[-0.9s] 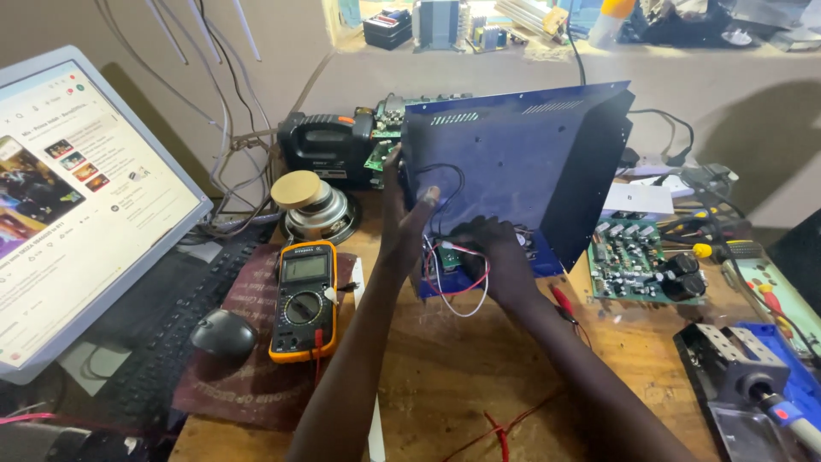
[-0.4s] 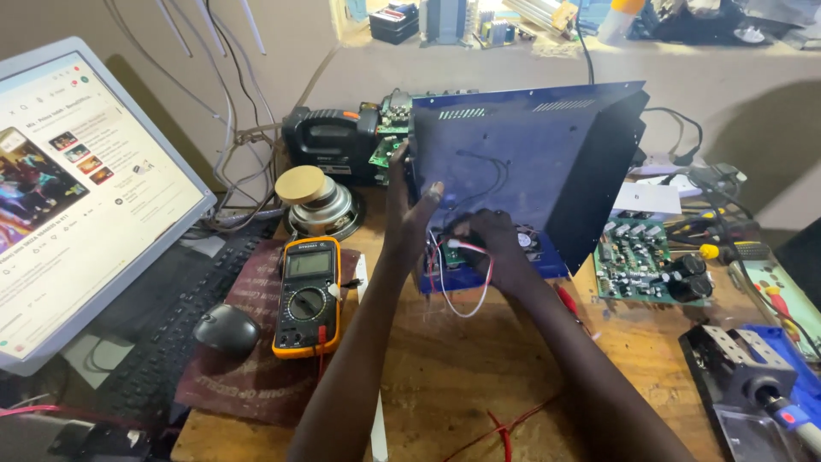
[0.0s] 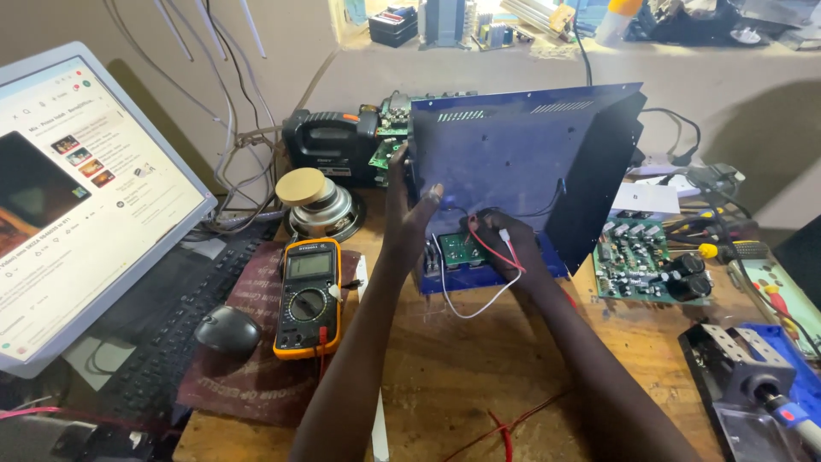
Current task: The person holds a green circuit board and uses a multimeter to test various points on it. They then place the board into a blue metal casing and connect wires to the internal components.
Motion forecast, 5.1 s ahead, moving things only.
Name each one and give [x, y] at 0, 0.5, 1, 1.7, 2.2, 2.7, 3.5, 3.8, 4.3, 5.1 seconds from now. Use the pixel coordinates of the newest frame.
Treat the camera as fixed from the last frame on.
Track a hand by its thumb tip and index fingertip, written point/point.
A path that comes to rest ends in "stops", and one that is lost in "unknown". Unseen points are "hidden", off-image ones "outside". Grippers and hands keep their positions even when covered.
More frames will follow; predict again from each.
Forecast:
blue metal casing: [518, 187] [518, 188] [516, 188] [519, 190] [517, 191] [518, 190] [517, 187] [499, 178] [519, 196] [531, 244]
red and white wires with connector: [485, 273] [485, 277] [481, 297] [470, 309] [506, 317] [517, 326] [522, 320] [537, 324] [587, 323] [590, 327]
left hand: [443, 187]/[412, 138] [445, 188]/[415, 138] [445, 187]/[412, 135] [442, 183]/[409, 137] [450, 187]/[417, 138] [450, 187]/[418, 137] [441, 177]/[408, 134] [415, 167]/[413, 145] [404, 137]/[438, 151] [399, 191]/[434, 210]
right hand: [471, 225]/[474, 230] [482, 224]/[476, 233] [508, 235]/[500, 230] [440, 240]/[443, 234] [476, 247]/[476, 238] [480, 250]/[475, 243] [513, 248]/[509, 232] [630, 241]/[637, 223] [627, 232]/[634, 204] [652, 239]/[653, 207]

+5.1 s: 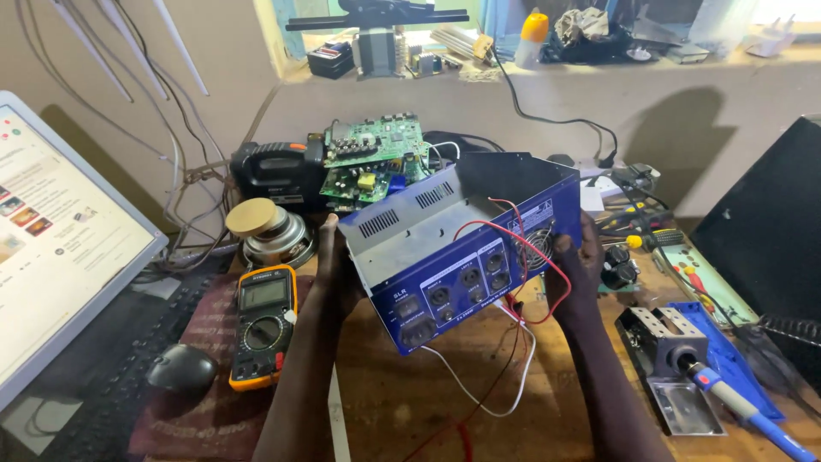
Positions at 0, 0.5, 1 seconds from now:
left hand: [334, 213]/[375, 228] [340, 224]/[382, 245] [308, 284]/[350, 252]

